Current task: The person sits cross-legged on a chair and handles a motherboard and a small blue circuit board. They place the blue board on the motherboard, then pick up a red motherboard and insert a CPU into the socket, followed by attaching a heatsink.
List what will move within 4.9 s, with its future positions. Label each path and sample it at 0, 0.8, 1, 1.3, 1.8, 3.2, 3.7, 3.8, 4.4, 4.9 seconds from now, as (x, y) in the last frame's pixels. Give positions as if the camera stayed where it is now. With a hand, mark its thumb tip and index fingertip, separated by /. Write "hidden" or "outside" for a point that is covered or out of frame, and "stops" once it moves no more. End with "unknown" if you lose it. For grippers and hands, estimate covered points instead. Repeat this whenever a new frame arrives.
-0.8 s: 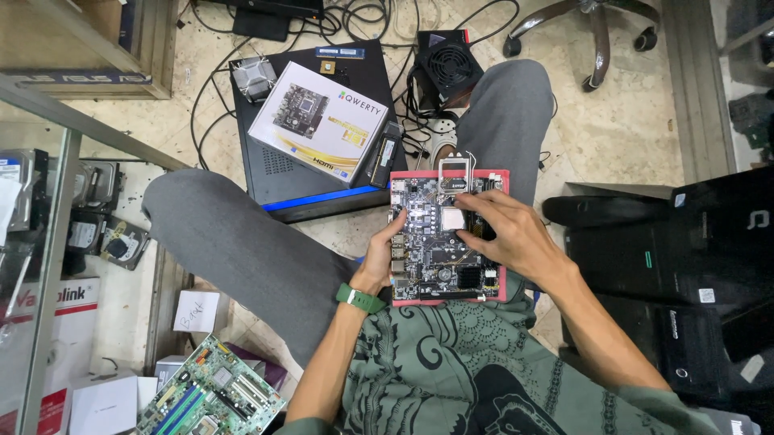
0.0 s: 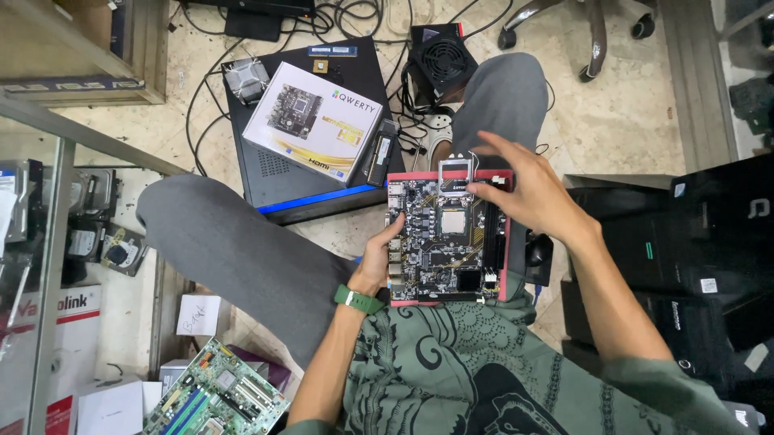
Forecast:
left hand: (395, 213)/(400, 219) (397, 205)/(401, 219) (399, 204)/(400, 220) (396, 205)/(399, 221) (398, 208)/(404, 219) (394, 221)/(400, 219) (392, 218)/(400, 218) (394, 217)/(401, 219) (416, 225)/(420, 226) (416, 238)/(414, 218)
right hand: (473, 193)/(478, 134) (478, 240)/(470, 240) (476, 225)/(469, 218) (475, 194)/(473, 174) (521, 218)/(536, 179) (470, 247)/(497, 204) (473, 246)/(498, 204) (473, 246)/(498, 205) (454, 233)/(505, 188) (491, 237)/(512, 198)

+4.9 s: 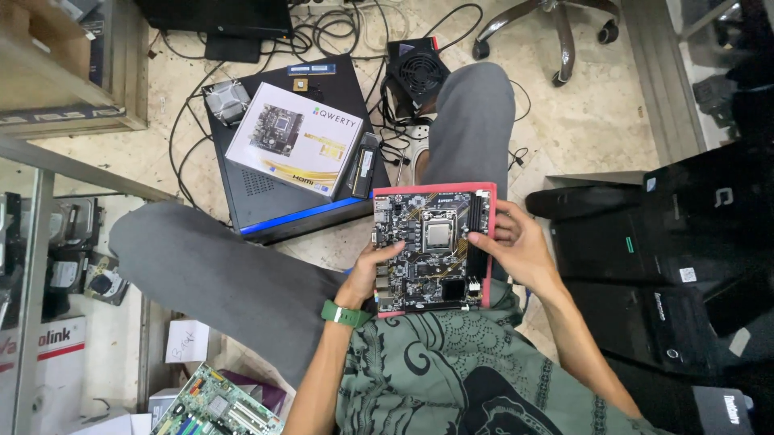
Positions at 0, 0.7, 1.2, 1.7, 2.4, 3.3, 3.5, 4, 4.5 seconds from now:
black motherboard on red foam pad: (433, 249) (425, 249) (412, 251) (404, 251) stops
silver square CPU: (438, 234) (433, 232) (420, 235) (411, 237) stops
left hand: (399, 246)/(397, 226) (398, 245)/(396, 236) (373, 250)/(383, 250) (363, 256)/(374, 251) (367, 252)/(372, 249) (365, 247)/(373, 247) stops
right hand: (470, 240)/(488, 201) (746, 316)/(755, 323) (729, 309)/(737, 316) (728, 302)/(737, 318) (725, 302)/(741, 317) (731, 300)/(761, 305) (738, 317)/(756, 312) (729, 320)/(721, 315) (740, 325)/(748, 320)

